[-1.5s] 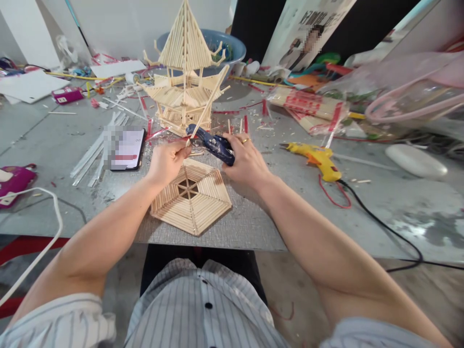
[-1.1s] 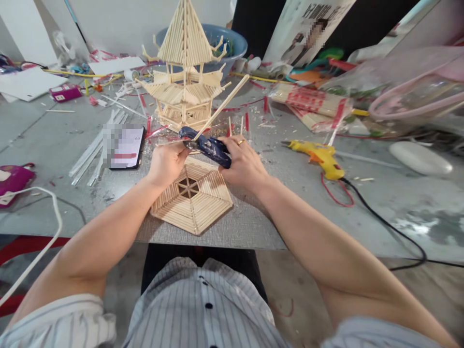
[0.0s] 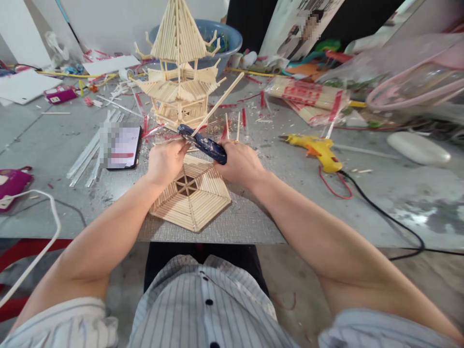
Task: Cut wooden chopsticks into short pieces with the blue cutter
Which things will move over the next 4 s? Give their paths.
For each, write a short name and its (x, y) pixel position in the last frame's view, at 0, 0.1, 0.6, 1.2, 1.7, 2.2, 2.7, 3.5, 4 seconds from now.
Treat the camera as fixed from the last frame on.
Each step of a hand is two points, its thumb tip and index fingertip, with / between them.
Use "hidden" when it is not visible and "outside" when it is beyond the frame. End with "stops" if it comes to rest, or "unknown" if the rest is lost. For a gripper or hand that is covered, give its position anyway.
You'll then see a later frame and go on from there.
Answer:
blue cutter: (205, 145) (206, 146) (206, 144) (226, 159) (227, 160) (226, 160) (226, 159) (231, 144) (227, 159)
wooden chopstick: (215, 106) (215, 107) (209, 110) (219, 134) (220, 132) (222, 131) (222, 131) hidden hidden
short wooden chopstick pieces: (188, 141) (189, 142) (188, 141) hidden hidden hidden hidden (192, 128) (191, 135)
left hand: (187, 147)/(185, 155) (188, 147)/(186, 155) (189, 146)/(186, 157) (200, 146)/(197, 150) (200, 146)/(198, 150) (202, 147)/(200, 149) (200, 147)/(201, 152) (193, 133)/(190, 142) (198, 127)/(199, 132)
right hand: (216, 162)/(216, 148) (216, 161)/(216, 151) (217, 161)/(219, 159) (214, 136)/(225, 165) (213, 137)/(222, 164) (213, 136)/(220, 167) (213, 138)/(220, 166) (217, 145)/(233, 160) (222, 167)/(238, 148)

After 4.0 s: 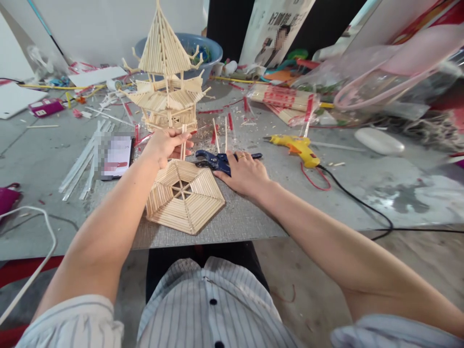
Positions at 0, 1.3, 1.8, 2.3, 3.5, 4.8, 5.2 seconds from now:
blue cutter: (219, 162) (225, 178) stops
wooden chopstick: hidden hidden hidden (217, 101) (196, 147) stops
short wooden chopstick pieces: (183, 142) (187, 145) (183, 144) (189, 143) (195, 153) (197, 158) (198, 157)
left hand: (189, 135)/(190, 139) (192, 139)/(192, 143) (189, 139)/(189, 143) (194, 136)/(192, 141) (200, 145)/(199, 150) (202, 150)/(200, 155) (204, 150)/(203, 155)

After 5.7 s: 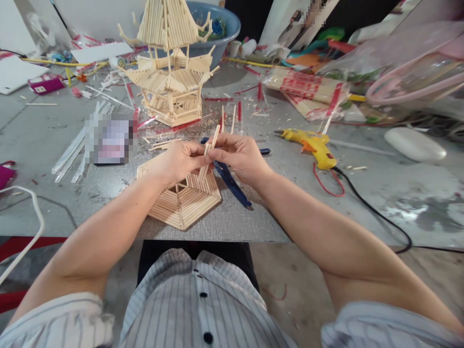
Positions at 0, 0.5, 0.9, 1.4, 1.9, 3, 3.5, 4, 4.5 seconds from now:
blue cutter: (226, 174) (226, 174) (226, 174) (226, 174) (226, 174) (226, 174) (226, 174) (222, 164) (226, 132)
wooden chopstick: (211, 151) (212, 153) (212, 153) (215, 149) (215, 147) (219, 140) (218, 142) (192, 127) (185, 120)
short wooden chopstick pieces: (204, 160) (206, 163) (206, 163) (207, 159) (206, 156) (206, 152) (206, 153) (187, 138) (181, 130)
left hand: (218, 158)/(209, 169) (218, 162)/(214, 169) (218, 161)/(213, 171) (217, 155)/(218, 163) (215, 153)/(208, 170) (179, 134)/(183, 128) (212, 152)/(206, 166) (194, 135)/(193, 145) (188, 126)/(190, 137)
right hand: (205, 153)/(207, 151) (204, 151)/(209, 152) (203, 152)/(210, 152) (207, 147)/(214, 149) (205, 147)/(213, 151) (215, 134)/(221, 144) (210, 142)/(213, 146) (220, 187)/(242, 180) (231, 146)/(235, 147)

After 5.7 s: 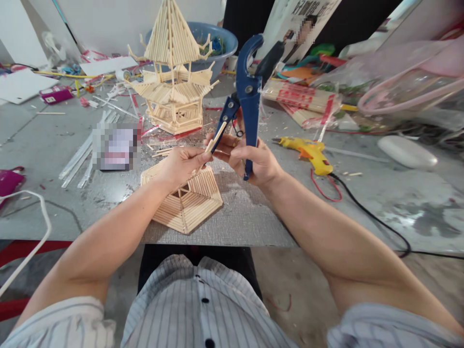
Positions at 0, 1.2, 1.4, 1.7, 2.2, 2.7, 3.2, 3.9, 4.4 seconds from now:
blue cutter: (246, 104) (214, 135) (211, 137) (210, 137) (211, 138) (212, 138) stops
wooden chopstick: (213, 143) (190, 124) (193, 125) (195, 126) (196, 127) stops
short wooden chopstick pieces: (205, 153) (184, 133) (185, 135) stops
left hand: (214, 155)/(209, 167) (188, 136)/(190, 145) (187, 137)/(188, 149) (187, 140)/(184, 153) (185, 141)/(185, 152) (190, 137)/(186, 152) (189, 137)/(185, 152) (184, 138)/(185, 149) (185, 139)/(186, 150)
right hand: (228, 152)/(219, 139) (222, 159)/(220, 139) (220, 162)/(218, 142) (219, 162)/(217, 142) (221, 162)/(220, 138) (223, 161)/(221, 139) (224, 162)/(221, 141) (224, 162)/(221, 143) (223, 164)/(219, 149)

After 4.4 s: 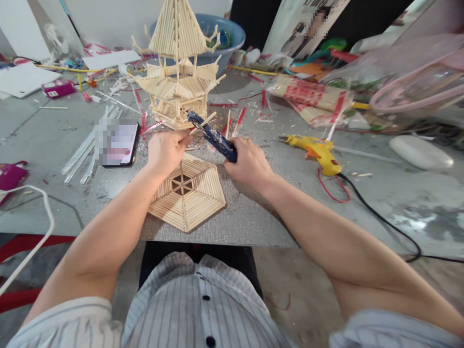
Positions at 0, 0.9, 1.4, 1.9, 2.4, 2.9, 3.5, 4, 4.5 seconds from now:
blue cutter: (215, 138) (216, 140) (215, 140) (214, 140) (220, 136) (221, 137) (218, 141) (218, 146) (221, 148)
short wooden chopstick pieces: (190, 134) (191, 135) (190, 135) (190, 136) (188, 137) (188, 140) (185, 136) (171, 130) (180, 137)
left hand: (189, 135)/(189, 147) (191, 138)/(190, 150) (188, 139)/(186, 152) (191, 141)/(185, 154) (191, 135)/(191, 146) (193, 136)/(194, 142) (190, 134)/(190, 137) (174, 133)/(170, 143) unknown
right hand: (228, 161)/(224, 146) (223, 158)/(226, 157) (221, 157)/(225, 157) (221, 157)/(225, 157) (225, 153)/(230, 151) (226, 154)/(231, 145) (222, 156)/(231, 147) (220, 159)/(231, 150) (221, 162)/(235, 149)

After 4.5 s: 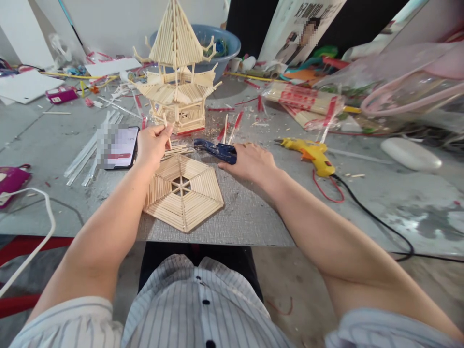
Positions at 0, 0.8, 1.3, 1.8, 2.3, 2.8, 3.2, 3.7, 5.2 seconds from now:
blue cutter: (219, 151) (220, 168) stops
short wooden chopstick pieces: (179, 140) (193, 152) (191, 144) (181, 134) (202, 148) (201, 164) (196, 157) (200, 155) (202, 157)
wooden chopstick: (233, 127) (233, 127) (229, 130) (218, 136) (234, 131) (236, 138) (188, 120) (197, 120) (204, 117)
right hand: (219, 164)/(233, 152) (217, 153)/(219, 154) (242, 144)/(237, 148) (249, 133)/(243, 133) (248, 134)/(259, 111) (243, 132)/(260, 101) (204, 172)/(207, 134) (202, 176)/(203, 140) (203, 178)/(201, 145)

